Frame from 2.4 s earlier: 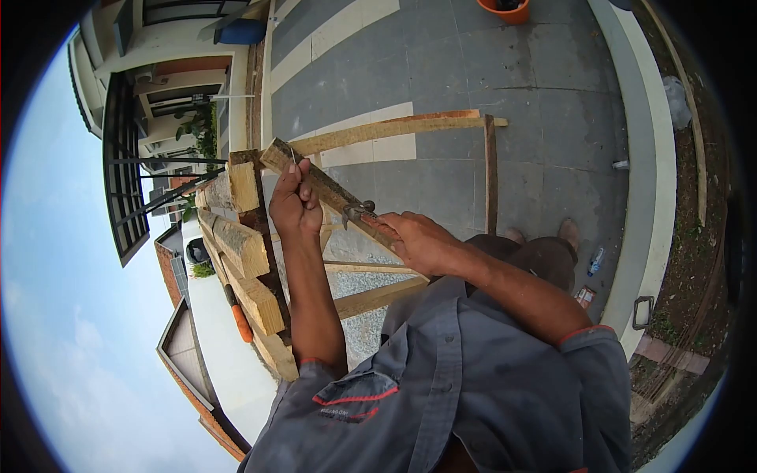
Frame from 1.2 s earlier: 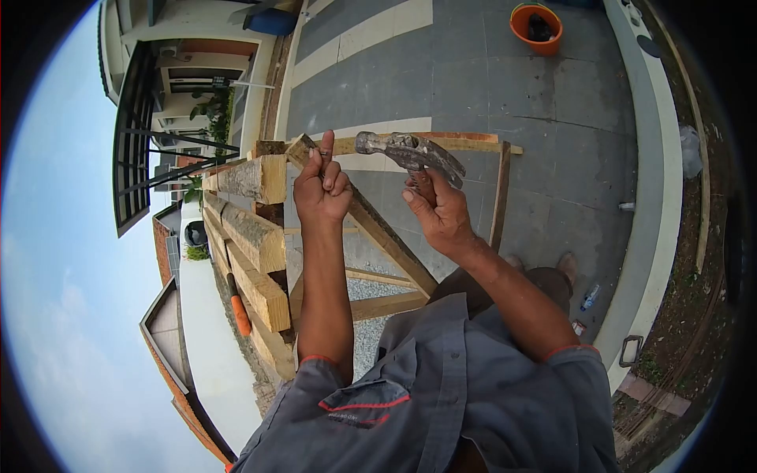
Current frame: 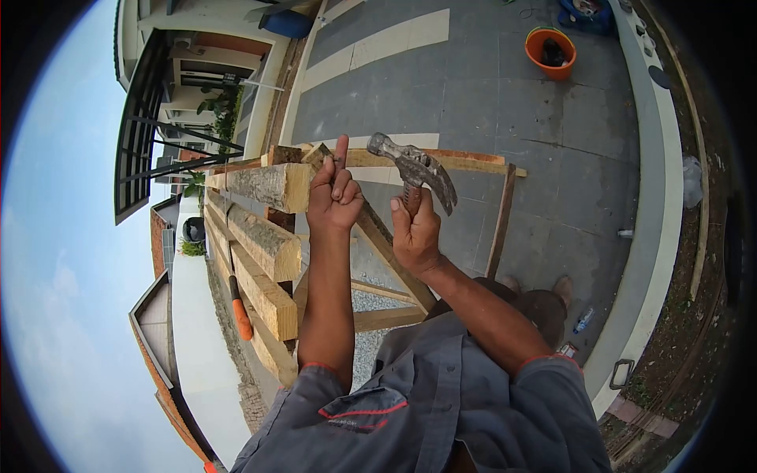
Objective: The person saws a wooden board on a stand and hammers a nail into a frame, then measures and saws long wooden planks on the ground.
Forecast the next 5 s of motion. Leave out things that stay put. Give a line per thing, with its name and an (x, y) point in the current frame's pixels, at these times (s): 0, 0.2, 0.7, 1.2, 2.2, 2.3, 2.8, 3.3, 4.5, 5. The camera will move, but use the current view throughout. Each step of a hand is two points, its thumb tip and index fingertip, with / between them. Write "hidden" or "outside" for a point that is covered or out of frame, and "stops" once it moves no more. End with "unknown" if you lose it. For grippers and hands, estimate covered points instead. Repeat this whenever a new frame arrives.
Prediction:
claw hammer with reddish-brown handle: (413, 183) (392, 178) (408, 182) (427, 186) (416, 194) (390, 187) (423, 195) (396, 189) (370, 165) (506, 204)
left hand: (324, 156)/(338, 141) (326, 154)/(337, 145) (359, 187)/(328, 179) (359, 187)/(339, 169) (355, 188)/(335, 169) (355, 188)/(335, 168) (355, 187)/(335, 167) (354, 187)/(337, 167) (354, 183)/(340, 165) (354, 191)/(337, 170)
right hand: (389, 202)/(397, 197) (388, 200)/(396, 198) (404, 206)/(409, 207) (421, 209)/(427, 214) (400, 211)/(401, 205) (386, 207)/(387, 200) (392, 214)/(396, 212) (389, 210)/(389, 192) (375, 183)/(386, 186) (387, 187)/(393, 187)

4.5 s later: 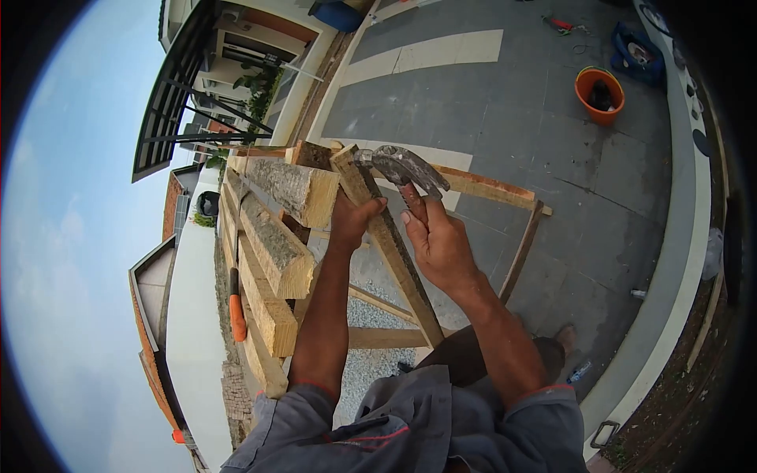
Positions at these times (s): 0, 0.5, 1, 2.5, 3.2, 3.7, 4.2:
claw hammer with reddish-brown handle: (406, 184) (548, 264) (417, 190) (550, 343) (467, 381) (468, 386) (431, 360)
short wooden board: (389, 240) (391, 242) (389, 241) (395, 258) (400, 261) (400, 261) (410, 250)
steel nail: hidden hidden hidden hidden (444, 393) (439, 362) (435, 326)
left hand: (383, 199)/(371, 175) (382, 206)/(367, 179) (380, 198)/(364, 172) (391, 280)/(395, 271) (445, 383)/(449, 381) (441, 368)/(442, 366) (434, 331)/(433, 326)
right hand: (408, 206)/(419, 211) (424, 217)/(429, 218) (403, 221)/(409, 219) (529, 362)/(534, 363) (443, 399)/(451, 393) (453, 400)/(461, 398) (423, 371)/(426, 369)

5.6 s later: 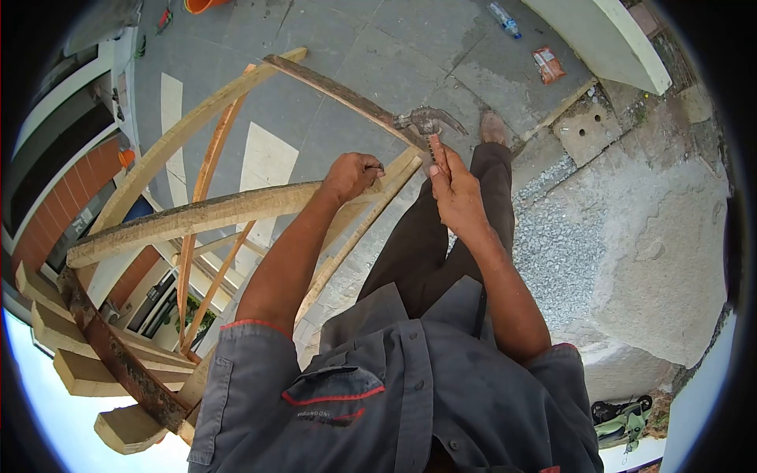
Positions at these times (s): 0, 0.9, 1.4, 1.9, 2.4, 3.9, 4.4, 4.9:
claw hammer with reddish-brown handle: (434, 140) (447, 132) (447, 131) (500, 123) (507, 129) (528, 115) (520, 162) (398, 200)
left hand: (378, 173)/(375, 174) (372, 184)/(369, 161) (357, 187)/(333, 176) (354, 231)/(331, 186) (354, 231)/(332, 187) (353, 230)/(331, 188) (351, 229)/(329, 189) (355, 235)/(334, 193)
right hand: (437, 168)/(441, 142) (450, 163)/(457, 131) (447, 165)/(457, 130) (475, 153)/(498, 125) (492, 161)/(515, 137) (473, 155)/(491, 126) (477, 177)/(500, 158) (412, 213)/(416, 202)

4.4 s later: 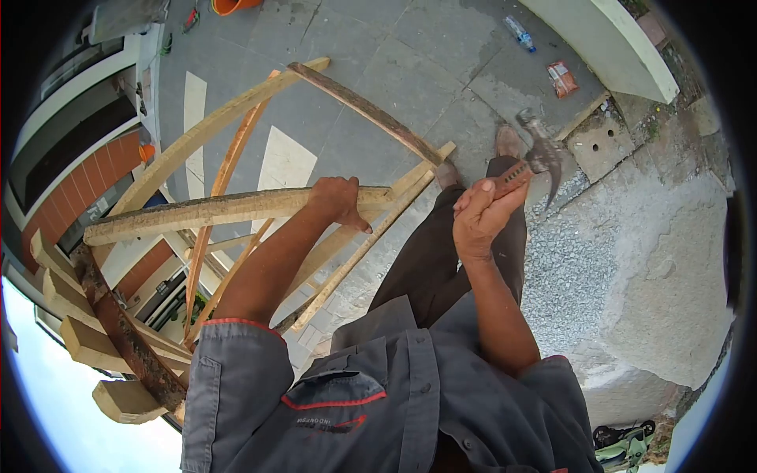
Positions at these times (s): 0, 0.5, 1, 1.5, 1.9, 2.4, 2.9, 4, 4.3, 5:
claw hammer with reddish-brown handle: (526, 169) (409, 206) (437, 170) (494, 161) (595, 284) (614, 243) (603, 125) outside outside hidden
left hand: (363, 232)/(344, 192) (366, 238)/(349, 196) (363, 236)/(347, 196) (356, 225)/(340, 192) (327, 213)/(305, 194) (332, 209)/(316, 191) (335, 203)/(318, 191) (335, 141)/(343, 145) (303, 99)/(310, 106) (240, 65)/(246, 70)
right hand: (484, 183)/(507, 165) (423, 218)/(427, 208) (437, 197)/(443, 199) (488, 197)/(495, 194) (580, 286)/(579, 286) (601, 250)/(602, 258) (603, 153)/(604, 132) outside outside unknown

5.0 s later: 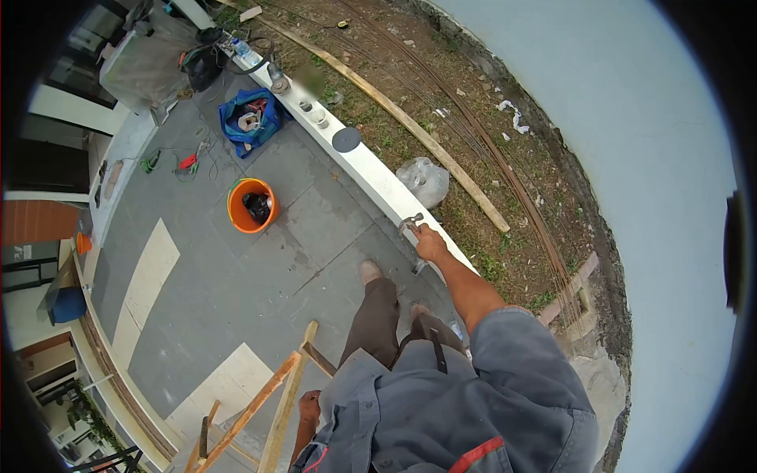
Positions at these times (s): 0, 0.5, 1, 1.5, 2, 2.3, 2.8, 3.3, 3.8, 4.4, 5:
claw hammer with reddish-brown handle: (413, 226) (407, 205) stops
left hand: (320, 393)/(321, 393) (271, 360)/(272, 362) (284, 228)/(281, 218) (355, 261)/(345, 277) (420, 173)/(413, 186) (428, 155)/(433, 176) (377, 46)/(388, 63) (337, 29)/(332, 31) outside/(365, 1) outside/(358, 8) outside/(384, 8)
right hand: (418, 236)/(421, 232) (418, 224)/(421, 213) (529, 327)/(529, 329) (550, 186)/(553, 179) (660, 58)/(666, 56) (602, 10)/(604, 3) (469, 4)/(465, 2) (489, 19)/(492, 24) outside outside outside

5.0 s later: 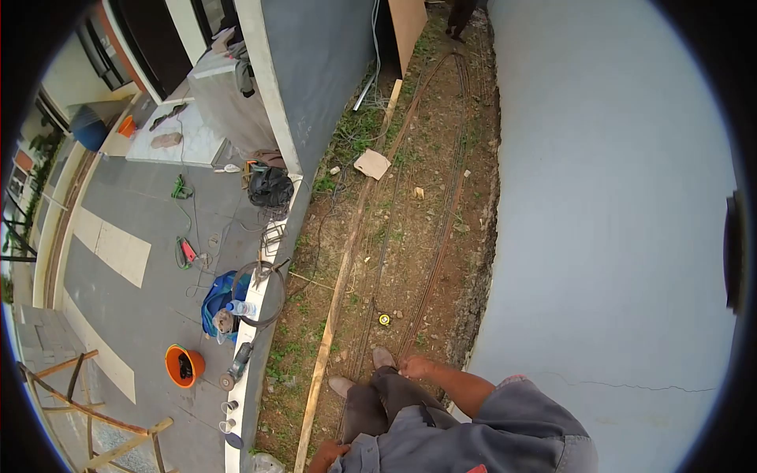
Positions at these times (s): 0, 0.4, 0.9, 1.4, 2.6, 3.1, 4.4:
yellow and black tape measure: (384, 319) (384, 319) (384, 319) (384, 319) (379, 325) (339, 390) outside
left hand: (348, 448)/(341, 444) (323, 443)/(322, 441) (311, 434)/(314, 434) (319, 428)/(321, 430) (341, 431)/(310, 415) (328, 406)/(330, 404) outside
right hand: (399, 375)/(405, 372) (398, 397)/(405, 392) (389, 390)/(392, 386) (409, 361)/(413, 361) (375, 331)/(383, 319) (347, 396)/(337, 379) outside

